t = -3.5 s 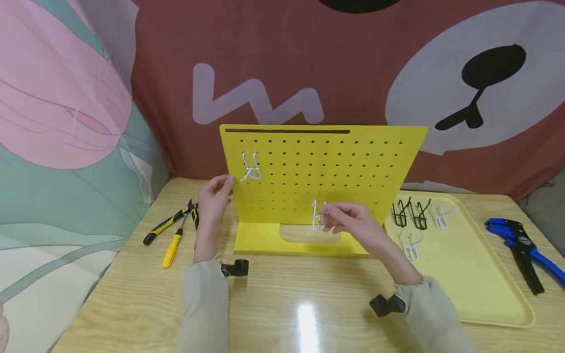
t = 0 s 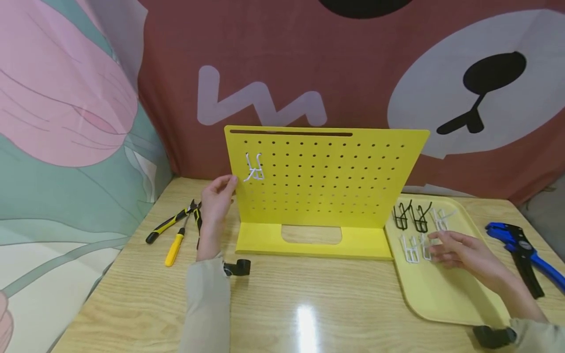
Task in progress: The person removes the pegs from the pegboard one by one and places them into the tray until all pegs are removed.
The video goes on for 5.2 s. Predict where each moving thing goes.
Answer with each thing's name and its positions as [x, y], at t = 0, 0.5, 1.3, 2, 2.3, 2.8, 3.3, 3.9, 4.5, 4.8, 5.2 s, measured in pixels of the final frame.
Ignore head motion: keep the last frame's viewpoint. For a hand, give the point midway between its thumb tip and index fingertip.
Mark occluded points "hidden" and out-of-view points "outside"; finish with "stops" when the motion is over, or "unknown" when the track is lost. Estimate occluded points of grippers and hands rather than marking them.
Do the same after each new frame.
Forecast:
white metal peg hook: [255, 169] [255, 169] [255, 169] [255, 169] [255, 169] [253, 168] [253, 168] [250, 176] [265, 212] [282, 214] [304, 213]
right hand: [439, 235] [424, 218] [332, 216] [269, 196] [257, 182] [246, 183] [250, 183] [250, 184] [271, 203] [287, 209] [311, 208]

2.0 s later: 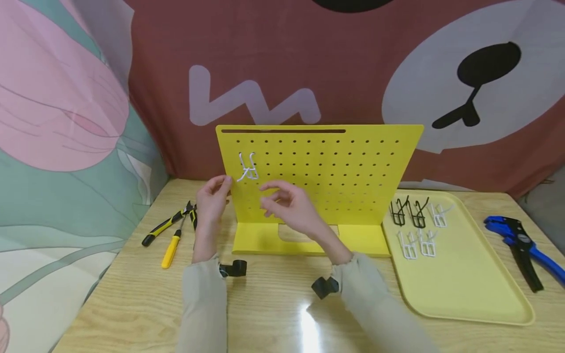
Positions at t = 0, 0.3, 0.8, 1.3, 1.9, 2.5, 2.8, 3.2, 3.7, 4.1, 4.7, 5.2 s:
white metal peg hook: [249, 169] [249, 169] [247, 167] [247, 168] [244, 175] [261, 212] [278, 213] [301, 211] [345, 205] [380, 207] [445, 217] [454, 242]
right hand: [263, 196] [250, 182] [239, 183] [243, 183] [243, 184] [266, 203] [282, 208] [306, 207] [354, 200] [393, 200] [454, 207] [464, 228]

